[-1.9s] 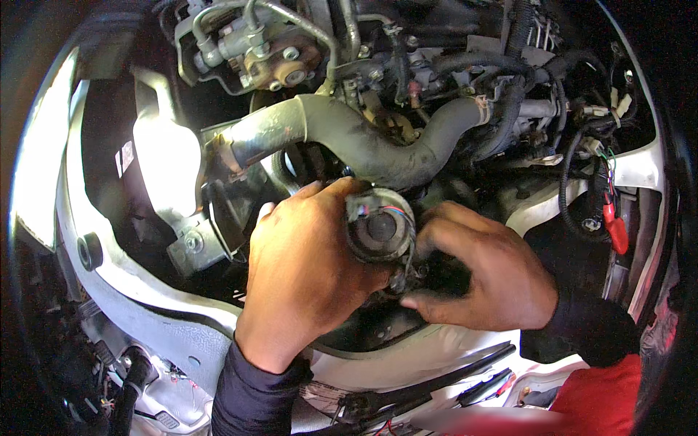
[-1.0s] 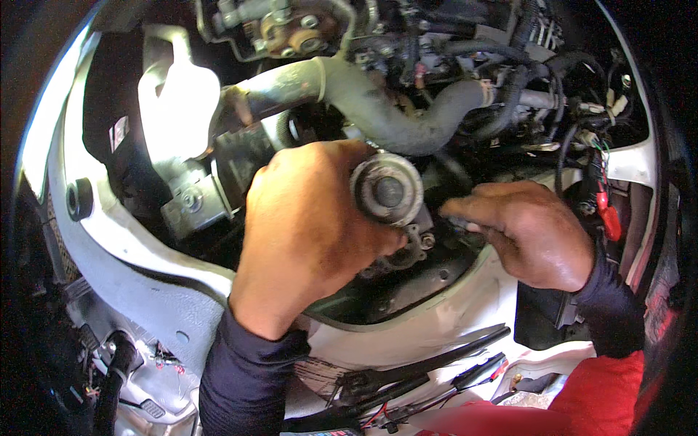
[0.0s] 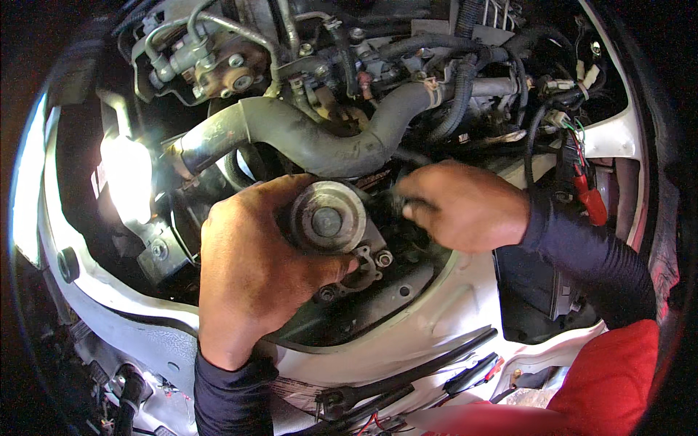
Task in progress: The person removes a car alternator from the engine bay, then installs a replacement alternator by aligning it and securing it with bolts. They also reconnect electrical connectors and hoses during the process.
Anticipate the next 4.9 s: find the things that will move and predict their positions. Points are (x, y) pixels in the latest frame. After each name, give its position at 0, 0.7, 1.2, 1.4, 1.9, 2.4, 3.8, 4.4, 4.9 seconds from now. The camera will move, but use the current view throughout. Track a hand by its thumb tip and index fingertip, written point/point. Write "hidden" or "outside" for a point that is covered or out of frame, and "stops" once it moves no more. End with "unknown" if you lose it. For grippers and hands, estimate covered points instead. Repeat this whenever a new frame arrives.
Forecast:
metal fuel filter assembly with round primer cap: (333, 234) (303, 251) (332, 233) (357, 226) hidden hidden (354, 219) (356, 218) (380, 206)
small electrical connector with colored wires: (401, 201) (377, 181) hidden hidden hidden hidden hidden hidden hidden
left hand: (337, 259)/(317, 199) (325, 286)/(255, 196) (339, 272)/(306, 198) (338, 254)/(319, 206) (329, 218)/(309, 212) (322, 221)/(306, 214) (323, 218)/(309, 214) (324, 214)/(309, 210) (328, 219)/(310, 215)
right hand: (413, 215)/(414, 208) (416, 237)/(418, 228) (404, 226)/(388, 223) (402, 241)/(390, 217) (433, 238)/(414, 231) (422, 224)/(399, 219) (421, 210)/(404, 191) (399, 219)/(375, 201) (422, 235)/(421, 223)

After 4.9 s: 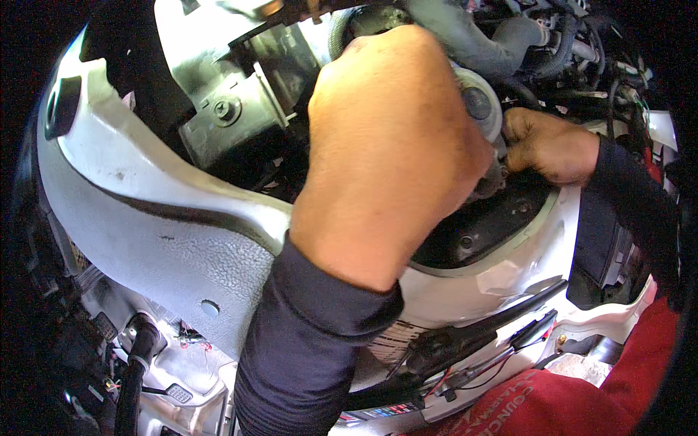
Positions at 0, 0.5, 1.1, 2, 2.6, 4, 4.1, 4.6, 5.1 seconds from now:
metal fuel filter assembly with round primer cap: (482, 125) (442, 130) (427, 131) (423, 125) (422, 121) (435, 124) (435, 123) (430, 123) (429, 120)
left hand: (448, 119)/(429, 109) (447, 109)/(421, 80) (366, 224)/(360, 209) (382, 235)/(361, 213) (383, 227)/(359, 211) (356, 164)/(336, 149) (358, 163)/(338, 147) (398, 193)/(391, 178) (402, 201)/(374, 195)
right hand: (508, 170)/(502, 160) (470, 171)/(481, 158) (472, 163)/(470, 162) (463, 149)/(475, 149) (464, 150)/(460, 150) (472, 150)/(471, 150) (471, 149)/(468, 149) (468, 146)/(460, 142) (461, 120)/(469, 120)

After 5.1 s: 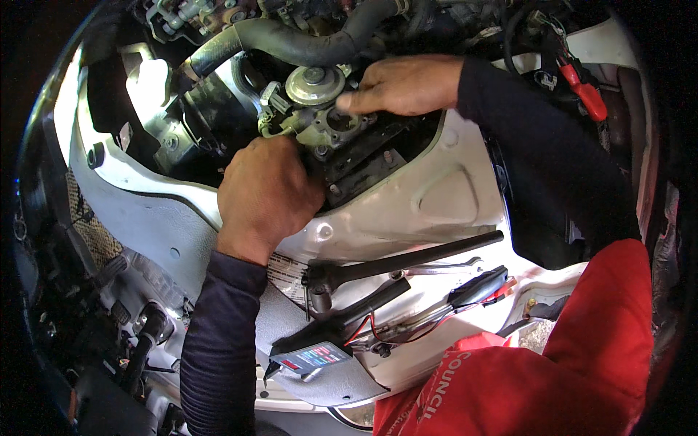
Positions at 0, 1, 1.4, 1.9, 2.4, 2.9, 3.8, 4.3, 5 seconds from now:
metal fuel filter assembly with round primer cap: (316, 109) (326, 115) (323, 110) (319, 108) (324, 108) (332, 108) stops
left hand: (302, 173)/(285, 173) (311, 178)/(302, 172) (309, 178)/(301, 159) (308, 175)/(301, 156) (308, 176)/(301, 156) (310, 172)/(305, 159) (307, 166)/(301, 159) (307, 156)/(297, 153) (316, 174)/(297, 173)
right hand: (337, 101)/(369, 98) (394, 117)/(377, 101) (391, 115)/(383, 106) (386, 101)/(374, 98) (389, 115)/(388, 111) (430, 118)/(416, 121) (318, 137)/(342, 78) (334, 125)/(345, 86) (334, 124)/(338, 85)

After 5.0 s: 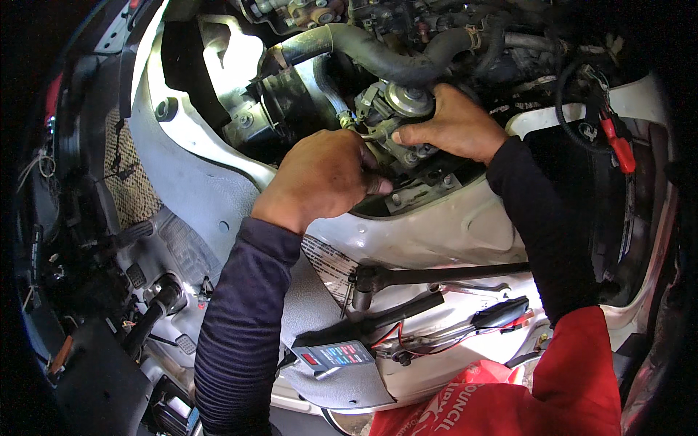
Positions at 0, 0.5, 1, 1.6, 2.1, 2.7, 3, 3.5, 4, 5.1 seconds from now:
left hand: (376, 183)/(356, 178) (356, 179)/(354, 175) (367, 176)/(364, 174) (384, 176)/(354, 162) (367, 180)/(350, 165) (370, 180)/(357, 162) (368, 180)/(361, 165) (372, 184)/(359, 168) (368, 178)/(359, 169) (359, 163)/(336, 145)

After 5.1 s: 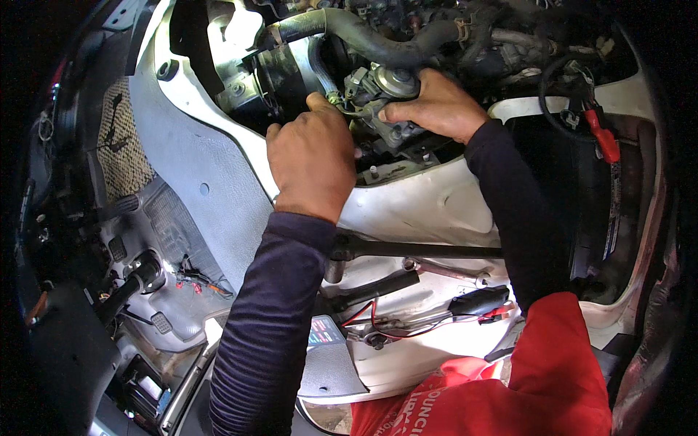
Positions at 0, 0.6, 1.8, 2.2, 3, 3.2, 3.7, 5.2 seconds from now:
left hand: (343, 141)/(322, 122) (364, 124)/(321, 106) (358, 140)/(349, 133) (344, 141)/(337, 136) (332, 140)/(333, 130) (332, 142)/(333, 133) (331, 141)/(332, 133) (357, 146)/(347, 130)
right hand: (387, 115)/(400, 96) (386, 111)/(396, 98) (383, 115)/(389, 95) (383, 115)/(385, 96) (385, 112)/(395, 91) stops

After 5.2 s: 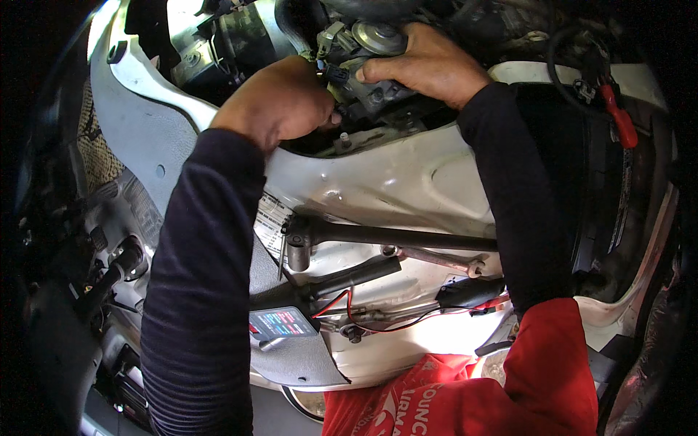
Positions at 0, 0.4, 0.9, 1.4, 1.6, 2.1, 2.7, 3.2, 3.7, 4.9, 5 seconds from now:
small electrical connector with colored wires: (339, 75) (342, 81) (348, 70) (346, 59) (346, 59) (351, 61) (350, 64) (349, 61) (348, 61) (352, 68) (353, 69)
left hand: (332, 113)/(321, 96) (333, 122)/(321, 97) (336, 115)/(315, 100) (337, 111)/(318, 98) (337, 115)/(321, 99) (309, 114)/(310, 108) (330, 117)/(318, 100) (344, 105)/(324, 96) (331, 110)/(317, 99) (329, 123)/(316, 111) (325, 123)/(314, 116)

